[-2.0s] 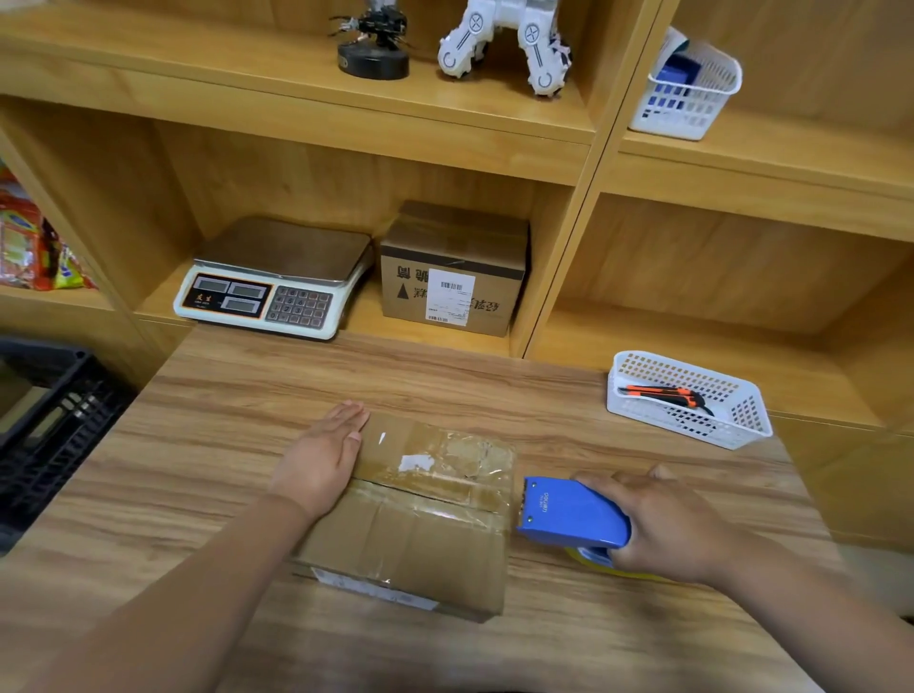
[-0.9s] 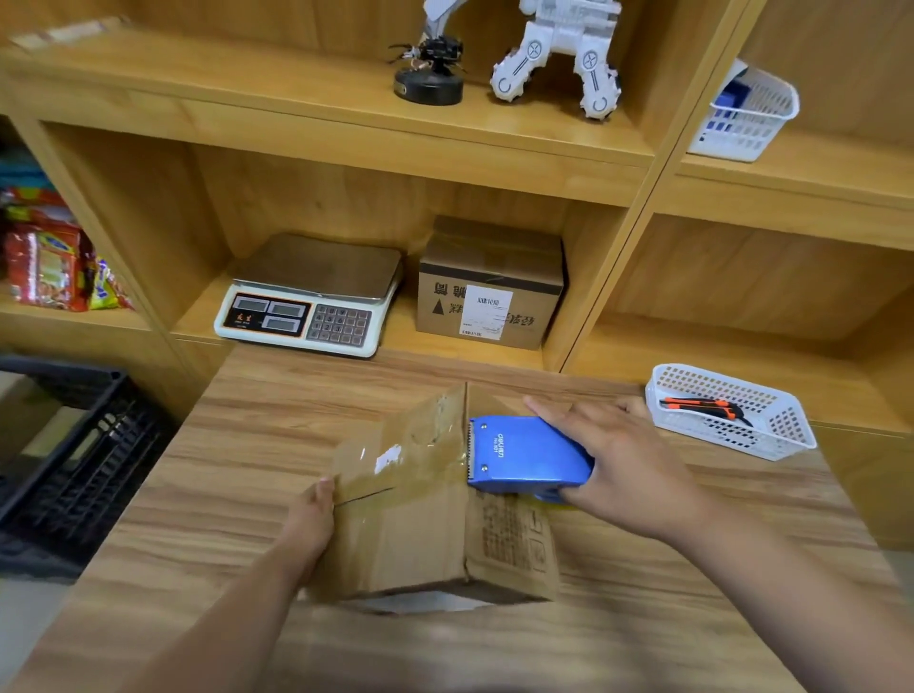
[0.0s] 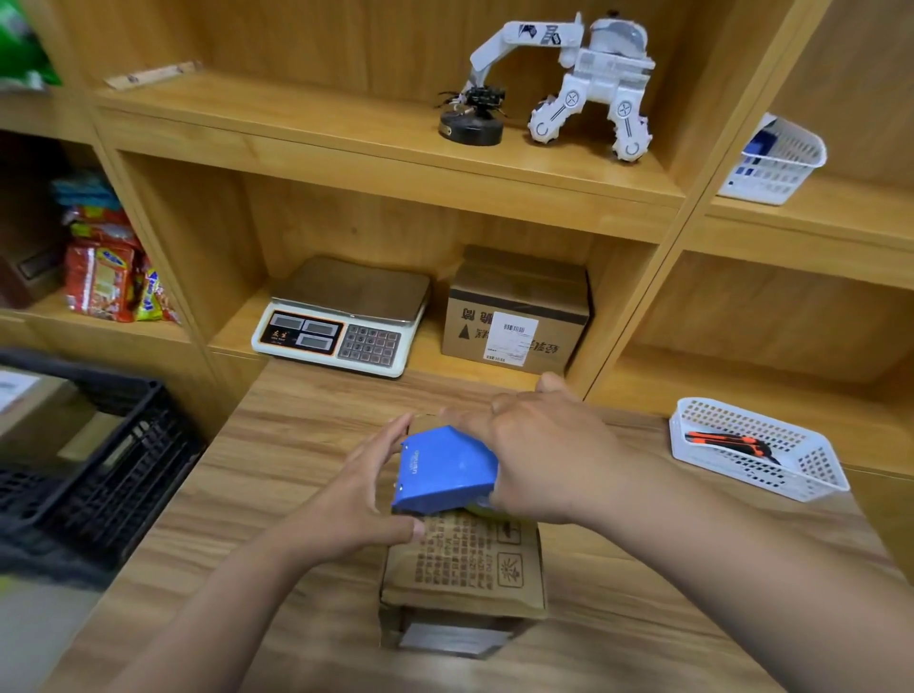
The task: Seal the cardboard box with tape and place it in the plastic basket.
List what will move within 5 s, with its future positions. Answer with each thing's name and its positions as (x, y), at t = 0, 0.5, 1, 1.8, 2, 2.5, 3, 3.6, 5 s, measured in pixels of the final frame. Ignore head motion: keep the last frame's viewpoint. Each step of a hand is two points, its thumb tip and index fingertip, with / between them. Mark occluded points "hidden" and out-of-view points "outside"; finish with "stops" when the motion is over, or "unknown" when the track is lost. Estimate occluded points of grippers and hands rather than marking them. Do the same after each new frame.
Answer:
cardboard box with clear tape: (461, 543) (491, 543) (506, 539) (515, 541) (469, 537) (385, 540) (479, 598) (478, 596) (504, 595)
blue tape dispenser: (454, 473) (508, 478) (629, 471) (676, 511) (610, 505) (453, 507) (479, 545) (476, 542) (671, 614)
left hand: (427, 531)/(416, 411) (444, 535)/(441, 430) (460, 534)/(456, 440) (470, 537)/(470, 438) (410, 538)/(410, 440) (293, 498)/(295, 479) (392, 509)/(406, 506) (415, 607)/(424, 496) (452, 592)/(445, 509)
right hand: (454, 466)/(425, 385) (507, 494)/(477, 397) (631, 498)/(582, 409) (676, 547)/(644, 468) (616, 539)/(583, 461) (455, 537)/(452, 437) (489, 567)/(473, 473) (479, 572)/(466, 469) (679, 645)/(645, 555)

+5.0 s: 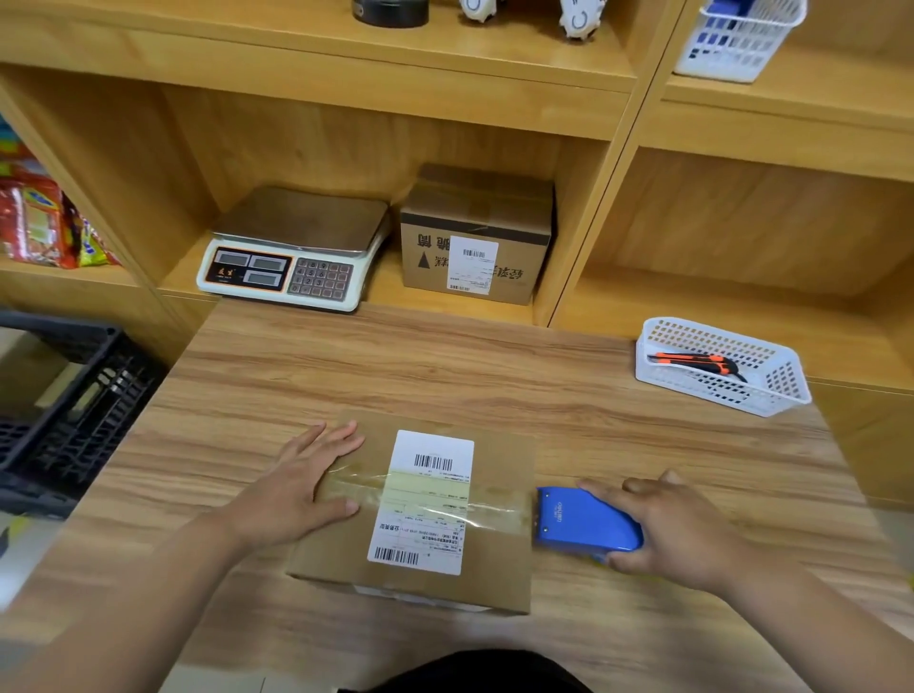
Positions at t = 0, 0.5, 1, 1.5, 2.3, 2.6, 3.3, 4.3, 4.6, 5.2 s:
cardboard box with clear tape: (420, 512) (398, 505) (419, 492) (400, 474) (379, 467) (388, 469) (329, 468) (420, 522) (434, 519) (440, 518)
blue tape dispenser: (590, 523) (549, 509) (506, 448) (434, 419) (486, 422) (612, 444) (469, 452) (401, 468) (404, 465) (438, 469)
left hand: (360, 511)/(367, 434) (316, 453)/(298, 455) (311, 466)/(323, 471) (381, 440)/(371, 346) (351, 479)/(353, 362) (356, 489)/(368, 371) (282, 458)/(294, 359) (342, 483)/(345, 414) (373, 524)/(373, 411) (372, 526)/(378, 418)
right hand: (593, 551)/(571, 470) (551, 549)/(531, 474) (517, 486)/(488, 378) (433, 431)/(408, 326) (472, 449)/(435, 357) (617, 501)/(573, 391) (461, 499)/(450, 408) (390, 504)/(387, 432) (395, 481)/(382, 408) (430, 488)/(405, 414)

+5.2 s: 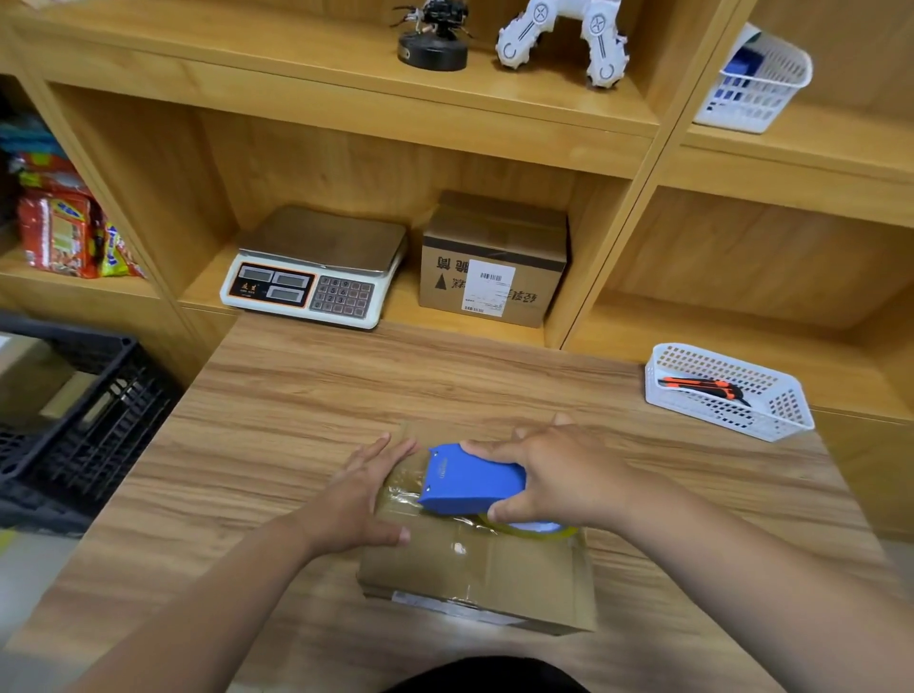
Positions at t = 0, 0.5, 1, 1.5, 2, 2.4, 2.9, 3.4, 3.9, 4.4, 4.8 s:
cardboard box with clear tape: (478, 536) (481, 528) (490, 528) (488, 520) (488, 536) (483, 540) (496, 543) (501, 536) (493, 537) (486, 533) (487, 530)
blue tape dispenser: (486, 486) (684, 521) (680, 551) (685, 549) (636, 547) (634, 552) (685, 523) (686, 533) stops
left hand: (412, 542)/(417, 436) (416, 554)/(417, 442) (439, 529)/(430, 443) (615, 526)/(598, 534) (607, 520)/(590, 521) (603, 515)/(593, 505) (599, 508)/(613, 518) (614, 508)/(612, 500) (545, 535)/(524, 489) (580, 601)/(562, 530) (485, 567)/(489, 518)
right hand: (480, 504)/(454, 432) (707, 561)/(664, 484) (694, 585)/(672, 515) (728, 605)/(675, 524) (672, 578)/(640, 505) (663, 565)/(658, 523) (722, 589)/(688, 515) (616, 521)/(624, 545) (597, 534)/(590, 541) (613, 477)/(625, 466) (582, 475)/(607, 458)

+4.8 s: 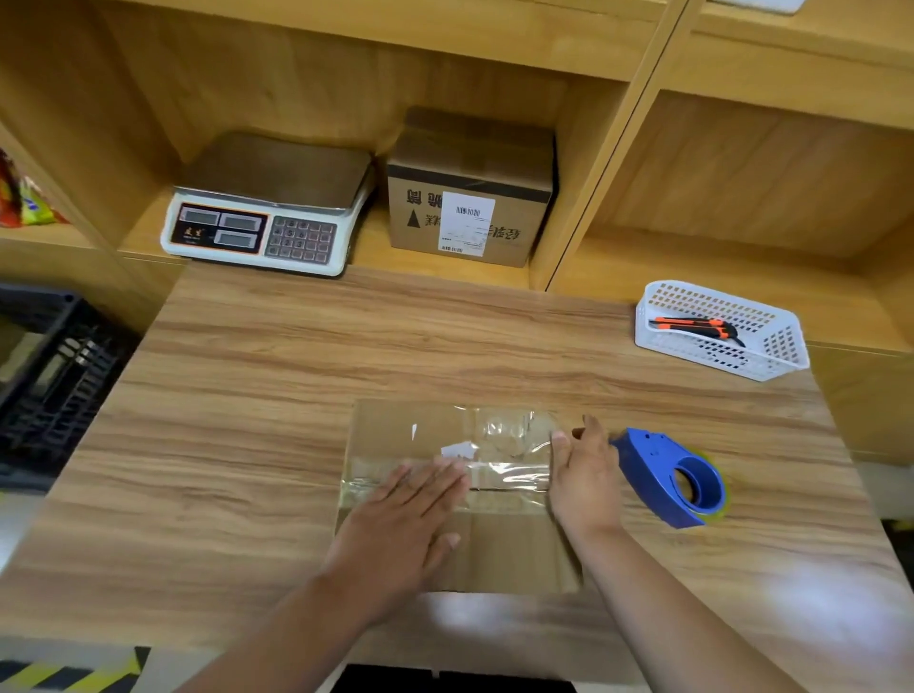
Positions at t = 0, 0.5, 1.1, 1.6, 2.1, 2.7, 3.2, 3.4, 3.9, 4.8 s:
cardboard box with clear tape: (457, 493) (432, 498) (445, 499) (444, 504) (445, 502) (439, 500) (444, 498) (444, 496) (437, 483) (445, 474)
left hand: (452, 535)/(459, 481) (390, 473)/(358, 441) (346, 457)/(352, 443) (351, 455)/(349, 428) (349, 460)/(344, 430) (382, 465)/(366, 442) (364, 456)/(372, 451) (353, 458)/(364, 454) (382, 409)/(360, 365) (357, 409)/(374, 389)
right hand: (560, 432)/(588, 412) (470, 461)/(520, 430) (436, 447)/(479, 400) (432, 498)/(475, 431) (405, 535)/(403, 493) (510, 520)/(557, 465) (542, 470)/(544, 508) (543, 458)/(546, 489) (456, 458)/(461, 403) (519, 463)/(583, 424)

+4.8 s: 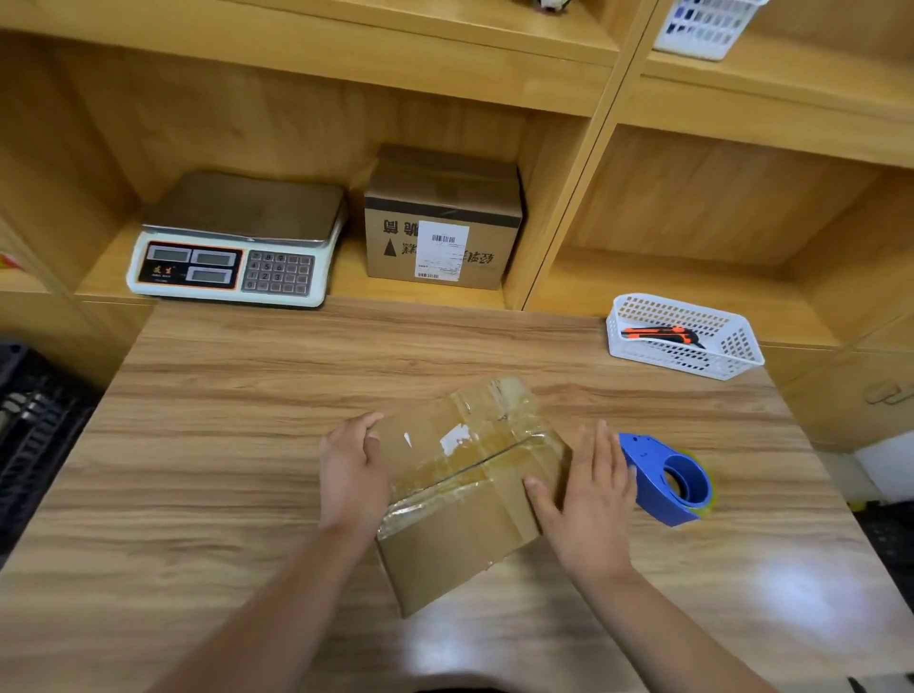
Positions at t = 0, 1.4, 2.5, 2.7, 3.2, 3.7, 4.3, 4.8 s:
cardboard box with clear tape: (460, 489) (524, 519) (506, 489) (504, 488) (511, 490) (512, 497) (519, 513) (522, 514)
left hand: (366, 432)/(380, 411) (507, 405)/(485, 405) (465, 362)/(463, 383) (464, 362)/(458, 386) (468, 363)/(458, 388) (494, 377)/(484, 366) (533, 537)/(518, 379) (536, 509)/(527, 380)
right hand: (532, 470)/(586, 426) (526, 396)/(550, 409) (479, 466)/(508, 379) (482, 452)/(505, 375) (504, 414)/(504, 369) (507, 397)/(519, 391) (504, 437)/(512, 376) (506, 441)/(514, 385)

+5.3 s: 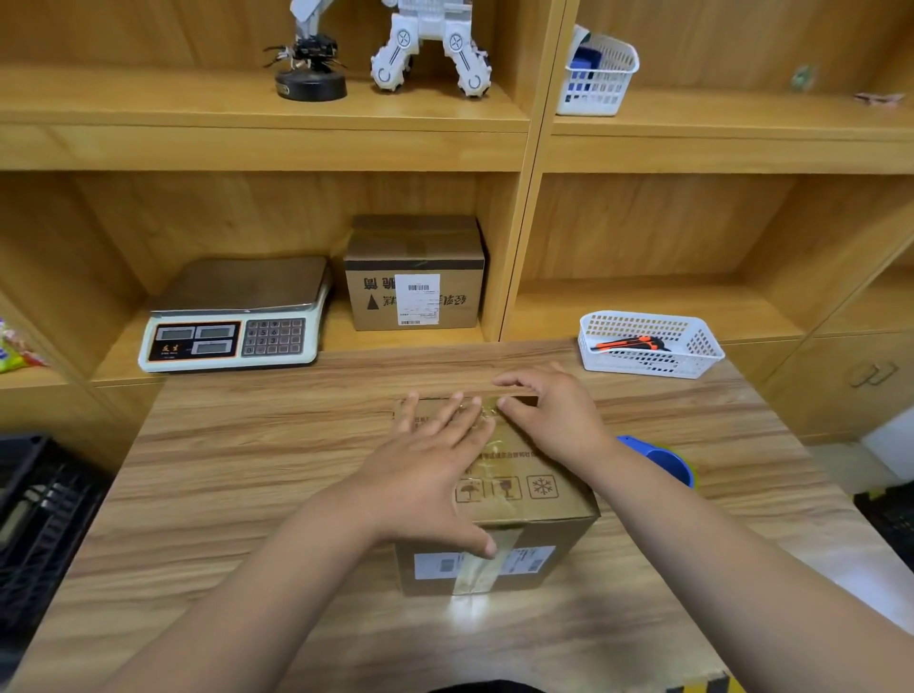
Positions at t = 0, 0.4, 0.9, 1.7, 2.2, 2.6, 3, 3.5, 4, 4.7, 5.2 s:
cardboard box with clear tape: (488, 497) (460, 445) (425, 409) (415, 461) (416, 472) stops
left hand: (501, 541)/(496, 406) (466, 401)/(458, 347) (385, 346)/(376, 321) (351, 472)/(341, 435) (357, 496)/(364, 464) (351, 491)/(363, 446) (350, 488)/(361, 443) (353, 488)/(361, 450) (367, 532)/(382, 489) (345, 517)/(345, 481) (357, 505)/(337, 470)
right hand: (496, 398)/(492, 378) (563, 367)/(540, 360) (504, 469)/(506, 426) (469, 461)/(476, 417) (410, 506)/(419, 484) (428, 468)/(412, 434) (489, 448)/(500, 431) (432, 482)/(432, 461) (463, 477)/(473, 450) (483, 473)/(500, 453) (453, 459)/(464, 447)

